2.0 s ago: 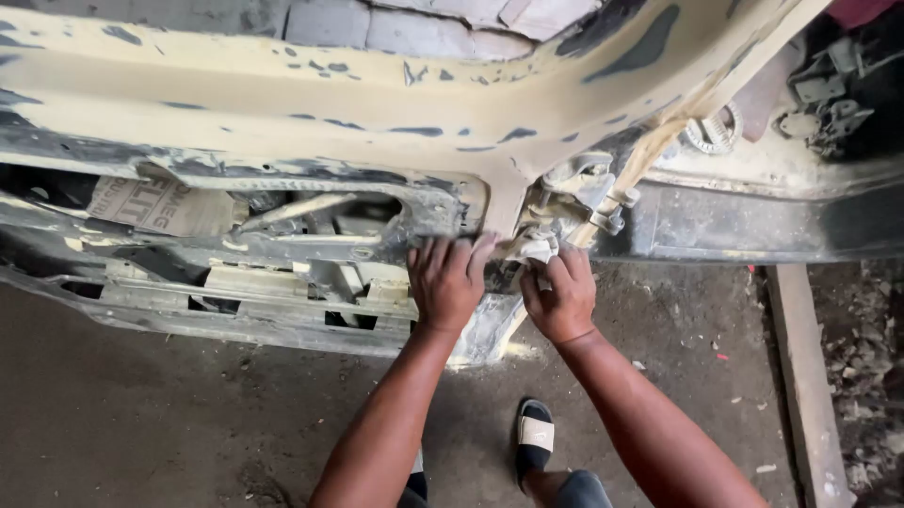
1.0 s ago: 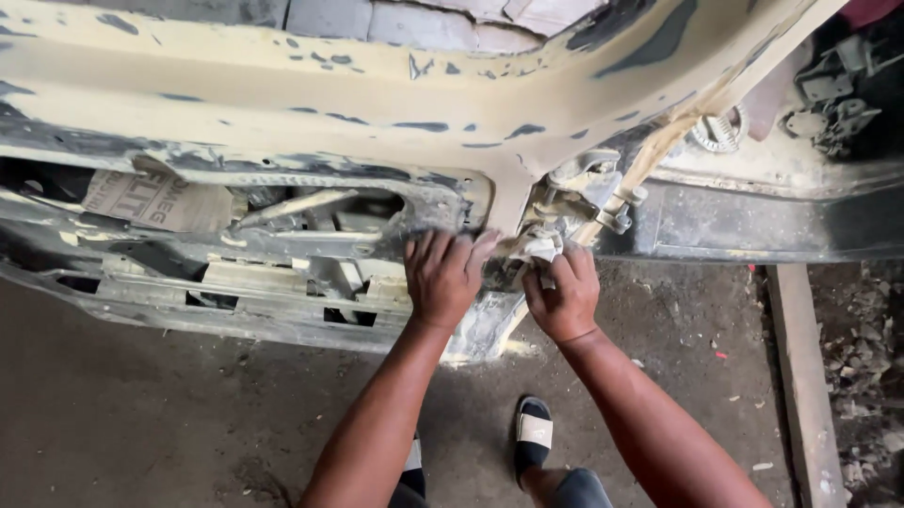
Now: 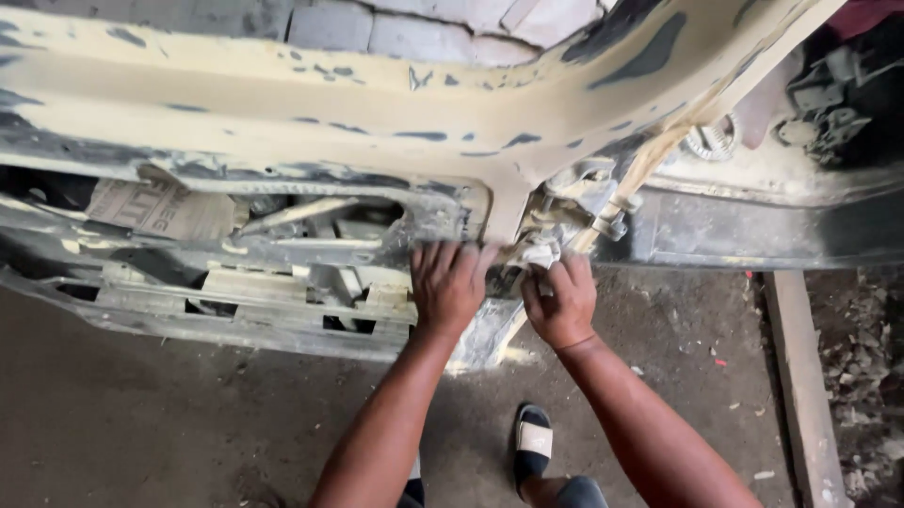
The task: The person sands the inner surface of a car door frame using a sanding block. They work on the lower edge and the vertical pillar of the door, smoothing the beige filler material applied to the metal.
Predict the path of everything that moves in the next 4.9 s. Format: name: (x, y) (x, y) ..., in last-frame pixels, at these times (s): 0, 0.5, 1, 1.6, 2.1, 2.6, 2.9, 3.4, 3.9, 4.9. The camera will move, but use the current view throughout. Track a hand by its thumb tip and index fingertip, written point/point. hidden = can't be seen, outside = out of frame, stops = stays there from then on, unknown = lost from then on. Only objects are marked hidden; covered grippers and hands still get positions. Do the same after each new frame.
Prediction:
small reddish folded sandpaper: (489, 253) (500, 224) (494, 256) (487, 236) (497, 217) (491, 243) (488, 249) (454, 298) (428, 311) (452, 261)
crumpled off-white rag: (540, 254) (534, 256) (534, 255) (536, 251) (533, 253) (539, 253) (538, 258) (533, 205) (499, 285) (514, 274)
left hand: (494, 248)/(475, 257) (498, 224)/(481, 235) (498, 257)/(479, 270) (491, 236)/(479, 241) (496, 217)/(479, 230) (495, 241)/(482, 253) (494, 249)/(483, 252) (459, 309)/(439, 323) (433, 303)/(417, 315) (456, 254)/(443, 264)
right hand: (528, 277)/(536, 263) (526, 280)/(534, 265) (528, 278)/(536, 267) (529, 278)/(539, 264) (526, 277)/(534, 261) (531, 275)/(541, 264) (532, 280)/(542, 271) (542, 225)/(546, 201) (522, 289)/(516, 258) (502, 297)/(487, 284)

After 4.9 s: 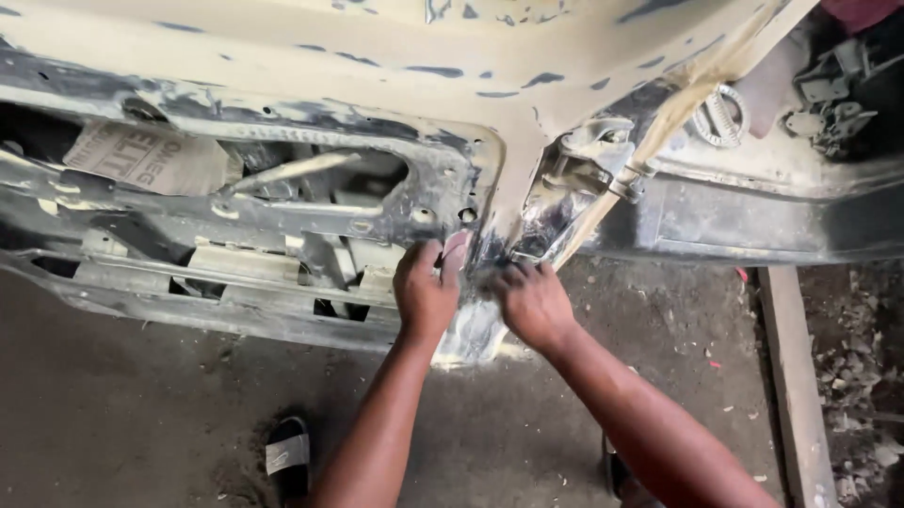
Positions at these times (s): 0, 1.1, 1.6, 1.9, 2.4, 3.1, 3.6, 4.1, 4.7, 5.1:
small reddish folded sandpaper: (456, 248) (503, 263) (522, 211) (519, 219) (526, 202) (514, 230) (515, 240) (514, 233) (513, 238) (516, 215)
crumpled off-white rag: (517, 267) (541, 272) (541, 242) (591, 280) (596, 273) (547, 218) (587, 284) (592, 288) (598, 279) (602, 273)
left hand: (461, 242)/(447, 252) (502, 281)/(495, 259) (509, 232)/(509, 204) (502, 242)/(502, 215) (493, 246)/(494, 223) (498, 245)/(496, 219) (500, 250)/(496, 225) (501, 246)/(499, 218) (502, 253)/(497, 223) (495, 256)/(494, 222)
right hand: (504, 289)/(489, 276) (511, 268)/(511, 264) (522, 214)/(542, 229) (516, 226)/(533, 245) (523, 220)/(541, 232) (513, 232)/(534, 243) (515, 226)/(535, 239) (516, 232)/(539, 243) (513, 240)/(532, 246) (514, 223)/(535, 236)

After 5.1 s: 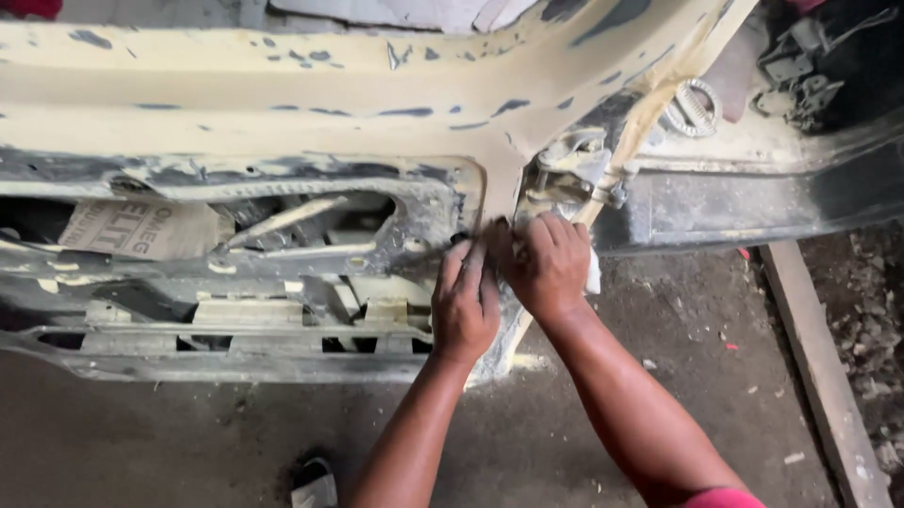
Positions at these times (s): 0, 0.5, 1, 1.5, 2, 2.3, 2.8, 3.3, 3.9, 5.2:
small reddish folded sandpaper: (500, 229) (497, 244) (503, 257) (502, 252) (493, 226) (490, 228) (492, 240) (495, 254) (497, 260) (502, 240)
crumpled off-white rag: (592, 272) (579, 276) (560, 255) (561, 248) (577, 259) (587, 265) (580, 275) hidden hidden (588, 282)
left hand: (486, 271)/(480, 239) (488, 267)/(478, 235) (493, 272)/(479, 240) (492, 274)/(479, 242) (490, 276)/(475, 239) (488, 278)/(475, 241) (493, 281)/(476, 240) (499, 281)/(478, 239) stops
right hand: (499, 237)/(521, 246) (499, 254)/(518, 258) (502, 244)/(525, 258) (501, 243)/(522, 258) (494, 234)/(516, 246) (494, 241)/(517, 247) (501, 247)/(513, 249) (498, 251)/(517, 250) (509, 259)/(519, 265) (504, 253)/(524, 268)

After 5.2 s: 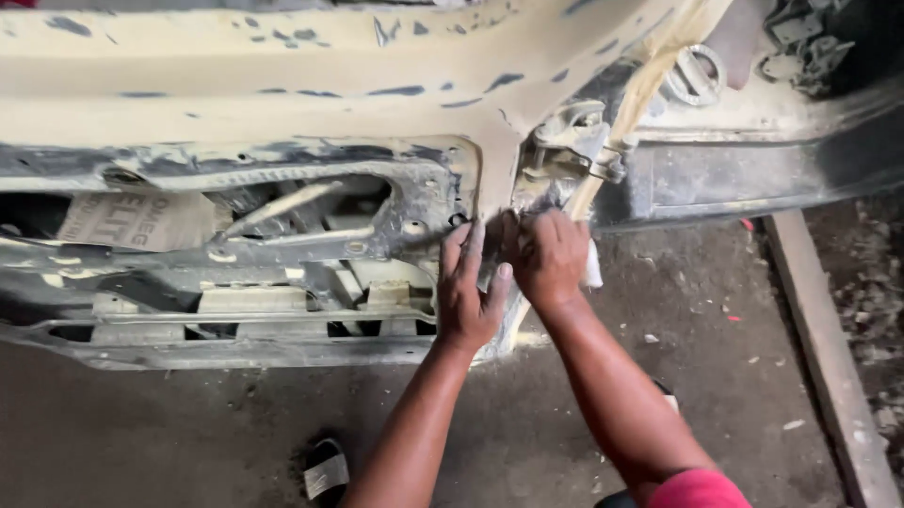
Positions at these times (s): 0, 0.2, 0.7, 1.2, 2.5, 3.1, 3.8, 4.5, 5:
small reddish folded sandpaper: (504, 223) (502, 236) (499, 253) (500, 250) (498, 227) (496, 225) (494, 226) (495, 242) (497, 214)
crumpled off-white rag: (592, 264) (592, 267) (591, 275) (590, 283) hidden hidden (586, 247) (574, 237) (588, 235)
right hand: (506, 236)/(527, 251) (512, 239)/(522, 244) (512, 261)/(519, 259) (504, 238)/(521, 249) (505, 239)/(516, 228) (507, 233)/(518, 228) (499, 229)/(519, 234) (505, 251)/(513, 244) (508, 223)/(522, 225)

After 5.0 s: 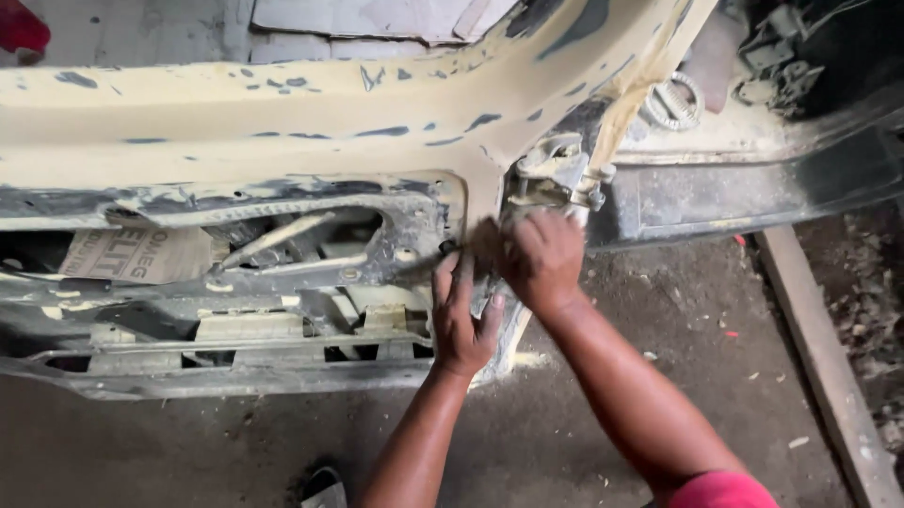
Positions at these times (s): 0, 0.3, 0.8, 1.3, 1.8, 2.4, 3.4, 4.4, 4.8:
small reddish folded sandpaper: (487, 234) (485, 240) (490, 246) (485, 265) (488, 240) (486, 233) (432, 258) (467, 221) (469, 227)
crumpled off-white rag: (576, 253) (583, 252) (578, 259) (572, 266) (584, 242) (576, 244) (475, 200) (495, 246) (514, 222)
left hand: (502, 296)/(470, 250) (502, 296)/(469, 248) (504, 296)/(470, 250) (504, 290)/(468, 243) (502, 290)/(467, 240) (501, 283)/(465, 237) (434, 277)/(438, 274) (453, 230)/(449, 223) (465, 233)/(453, 239)
right hand: (498, 243)/(511, 245) (490, 258)/(505, 255) (500, 249)/(515, 252) (501, 268)/(504, 255) (494, 253)/(508, 252) (499, 251)/(517, 256) (507, 198)/(518, 185) (505, 275)/(503, 239) (493, 252)/(509, 212)

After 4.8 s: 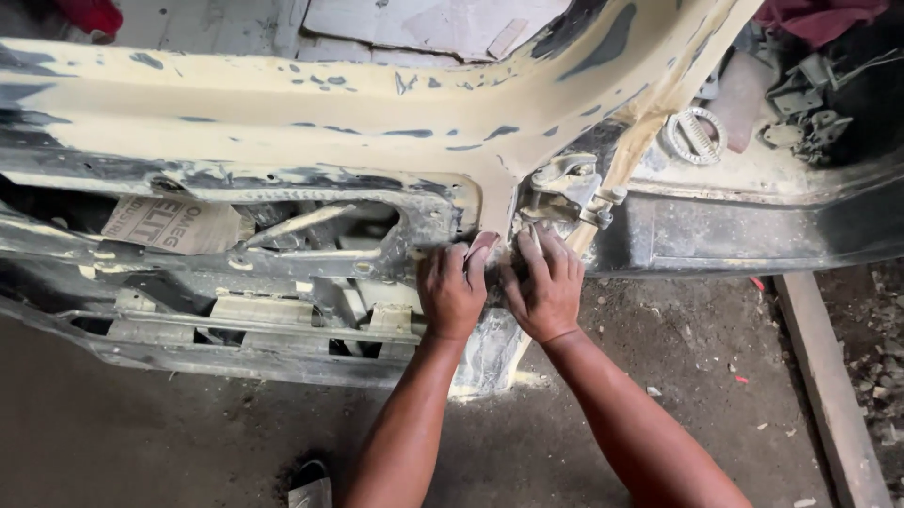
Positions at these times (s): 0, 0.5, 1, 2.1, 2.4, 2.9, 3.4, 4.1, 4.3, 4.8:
small reddish folded sandpaper: (484, 244) (485, 234) (497, 222) (468, 248) (473, 237) (474, 227) (486, 208) (472, 245) (478, 221) (478, 209)
left hand: (480, 249)/(468, 254) (481, 242)/(469, 250) (494, 229)/(477, 237) (474, 239)/(459, 249) (477, 240)/(466, 247) (475, 232)/(465, 239) (488, 217)/(470, 225) (479, 250)/(465, 257) (485, 229)/(468, 240) (486, 220)/(471, 231)

